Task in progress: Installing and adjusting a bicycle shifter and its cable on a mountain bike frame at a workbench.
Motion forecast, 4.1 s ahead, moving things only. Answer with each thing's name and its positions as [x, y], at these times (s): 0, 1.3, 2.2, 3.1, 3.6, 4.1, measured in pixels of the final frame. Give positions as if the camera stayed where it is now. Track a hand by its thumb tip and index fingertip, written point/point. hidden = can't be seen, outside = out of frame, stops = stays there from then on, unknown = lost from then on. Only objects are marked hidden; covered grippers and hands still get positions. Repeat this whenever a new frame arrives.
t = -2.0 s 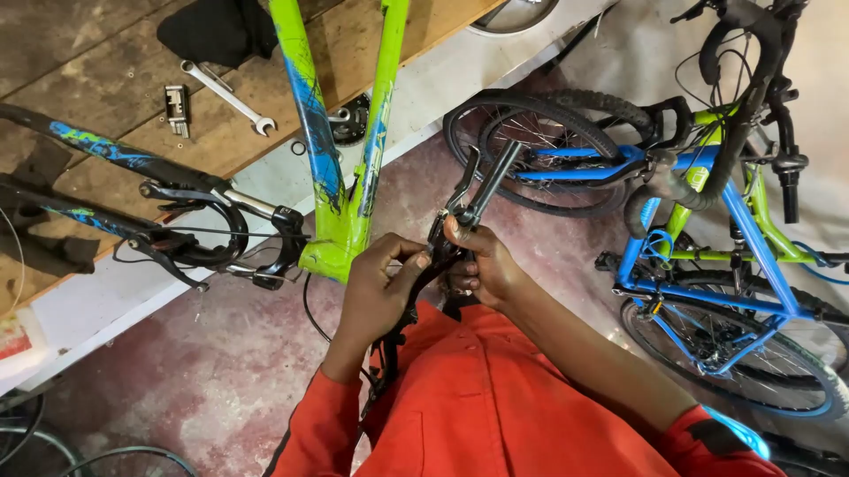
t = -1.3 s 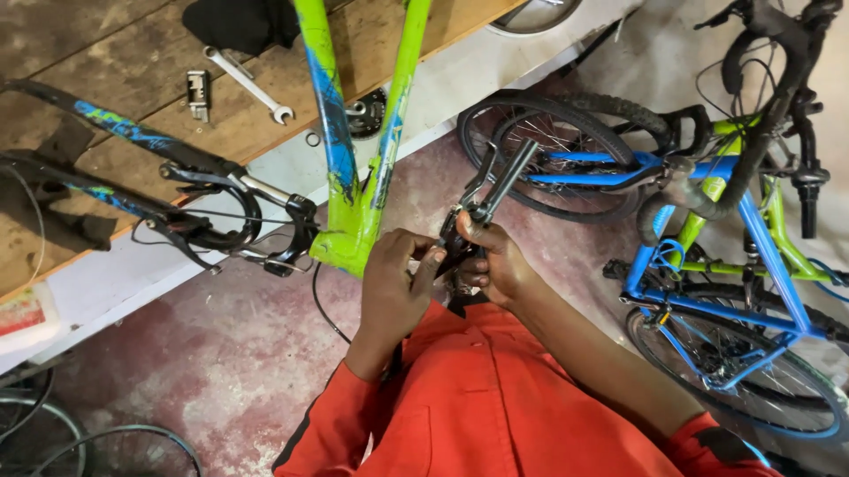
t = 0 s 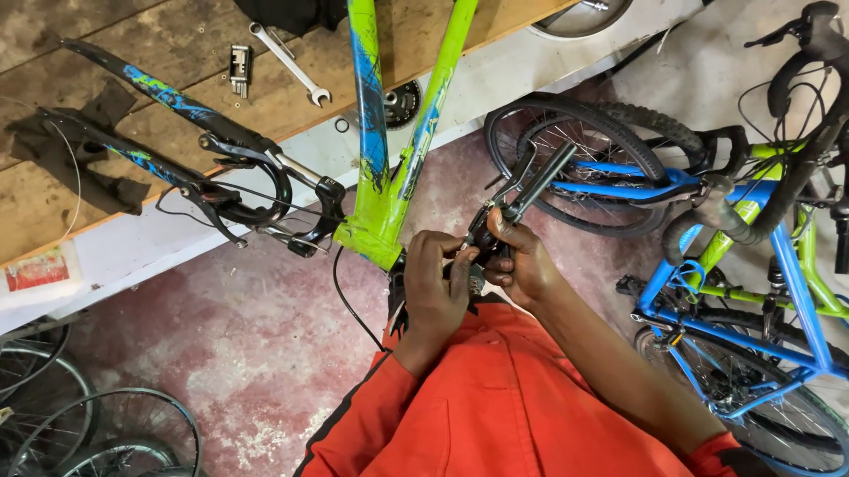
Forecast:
green bike frame with fork and handlebar: [373, 126] [373, 123] [372, 123] [369, 123] [368, 97] [368, 78]
left hand: [474, 247]/[461, 250] [475, 244]/[467, 251] [483, 248]/[463, 251] [356, 269]/[362, 274] [333, 92]/[343, 96] [337, 5]/[339, 32]

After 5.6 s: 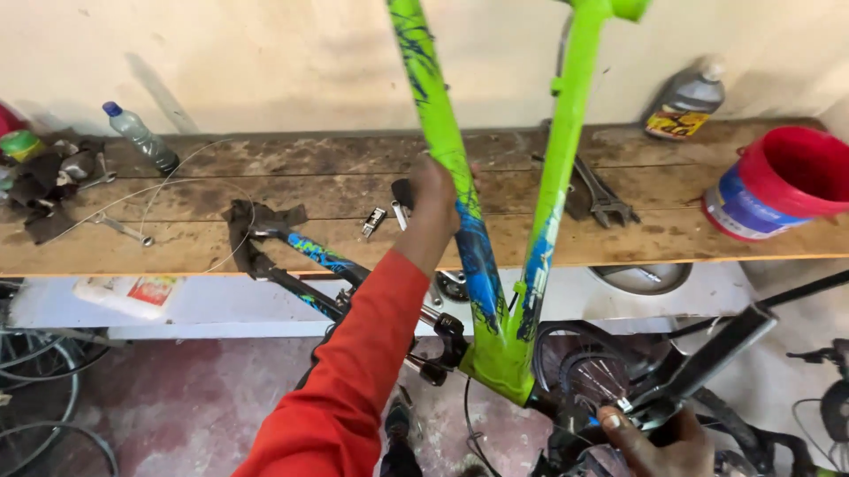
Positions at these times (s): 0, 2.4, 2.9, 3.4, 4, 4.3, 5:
green bike frame with fork and handlebar: [474, 245] [462, 72] [469, 82] [430, 71] [409, 20] stops
black-handled screwdriver: hidden hidden hidden hidden outside outside [460, 196]
left hand: [428, 155]/[463, 157] [384, 80]/[390, 43] [392, 94]/[396, 76] [407, 118]/[409, 114] [322, 3]/[348, 19] [374, 9]/[393, 23] [403, 194]/[401, 194]

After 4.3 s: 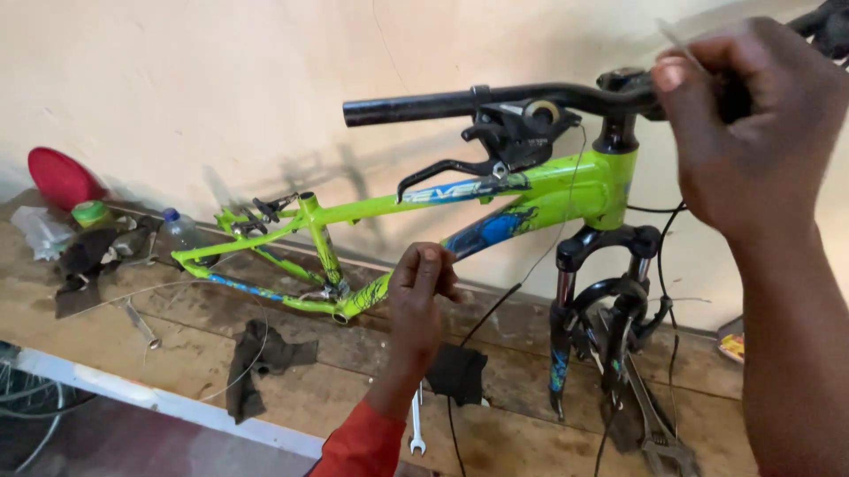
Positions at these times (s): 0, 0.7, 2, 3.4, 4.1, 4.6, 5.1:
small metal barrel adjuster: hidden hidden [538, 391] [536, 313] stops
black-handled screwdriver: [679, 46] [489, 402] hidden hidden [480, 394] [480, 394] hidden
left hand: [432, 251]/[450, 265] [422, 395]/[421, 388] [526, 396]/[519, 386] [532, 320]/[508, 331] [535, 313]/[502, 322] [518, 318]/[481, 320] [523, 319]/[483, 314]
right hand: [670, 61]/[669, 82] [499, 422]/[493, 408] [541, 397]/[546, 385] [548, 299]/[538, 335] [551, 297]/[528, 304] [589, 303]/[544, 312] [543, 320]/[549, 308]

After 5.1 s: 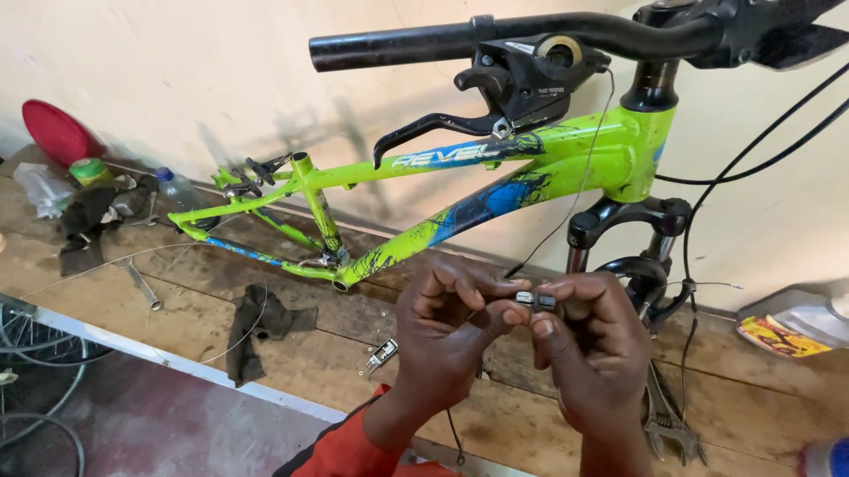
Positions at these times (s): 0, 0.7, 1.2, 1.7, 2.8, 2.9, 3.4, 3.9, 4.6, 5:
small metal barrel adjuster: [535, 299] [552, 323] [545, 320] [545, 332] [541, 322] [540, 322] [551, 317] [654, 159] [606, 113] [578, 110]
left hand: [519, 314]/[473, 306] [535, 330]/[533, 313] [529, 334]/[522, 312] [524, 340]/[524, 321] [518, 327]/[523, 314] [518, 326]/[521, 309] [530, 324]/[529, 308] [608, 200]/[589, 104] [597, 135]/[622, 54] [587, 116]/[616, 46]
right hand: [543, 313]/[551, 299] [566, 333]/[565, 310] [559, 325]/[557, 307] [565, 343]/[542, 324] [552, 330]/[534, 314] [551, 336]/[539, 310] [550, 339]/[547, 300] [648, 175]/[649, 145] [639, 104]/[584, 132] [615, 96]/[569, 125]

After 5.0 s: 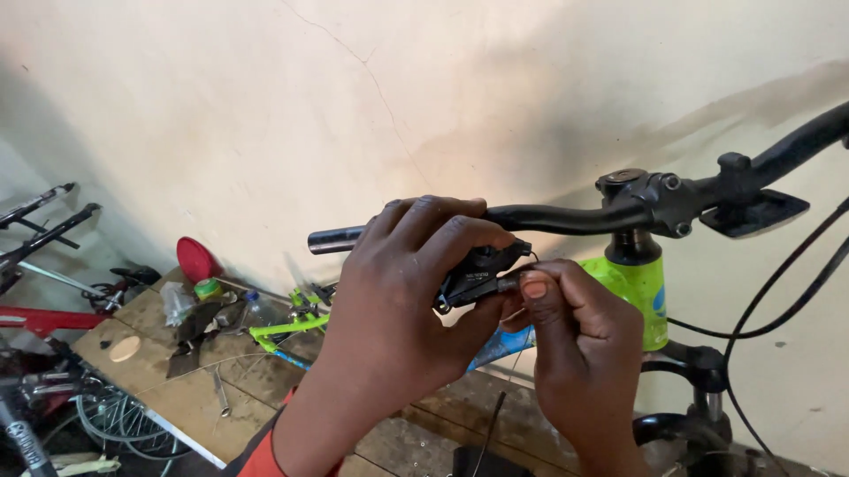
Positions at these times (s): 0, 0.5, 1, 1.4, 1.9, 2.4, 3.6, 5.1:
small metal barrel adjuster: [509, 282] [509, 282] [511, 295] [512, 295] stops
left hand: [501, 295]/[508, 244] [503, 298]/[504, 260] [504, 304]/[511, 284] [516, 308]/[508, 291] [511, 321]/[506, 288] [516, 324]/[501, 296] [502, 320]/[499, 292] [490, 321]/[491, 276]
right hand: [534, 274]/[509, 292] [532, 277]/[512, 301] [532, 286]/[513, 320] [534, 288]/[528, 294] [541, 290]/[531, 308] [535, 307]/[523, 292] [537, 292]/[520, 321] [542, 288]/[529, 350]

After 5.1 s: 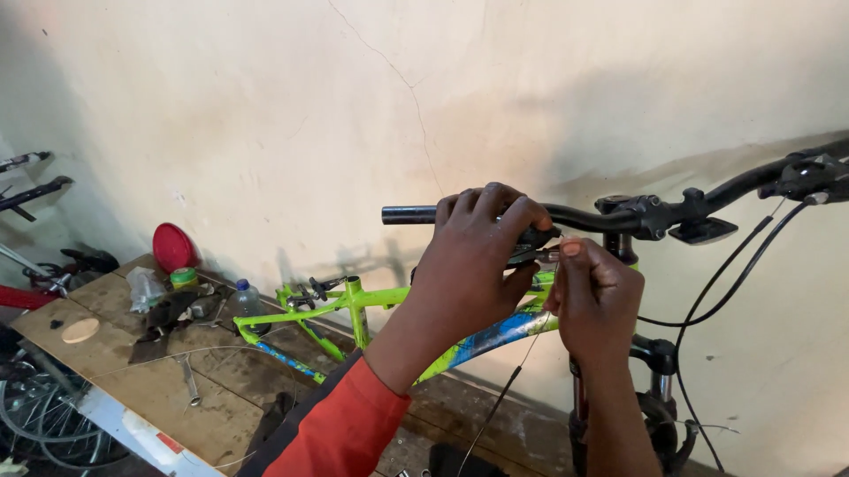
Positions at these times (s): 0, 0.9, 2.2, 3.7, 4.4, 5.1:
left hand: [531, 266]/[542, 228] [515, 266]/[540, 224] [512, 259]/[543, 222] [516, 261]/[544, 223] [528, 262]/[547, 224] [537, 258]/[545, 222]
right hand: [571, 244]/[555, 292] [564, 234]/[553, 268] [559, 231]/[550, 267] [571, 227]/[547, 264] [574, 233]/[564, 281] [557, 246]/[551, 257]

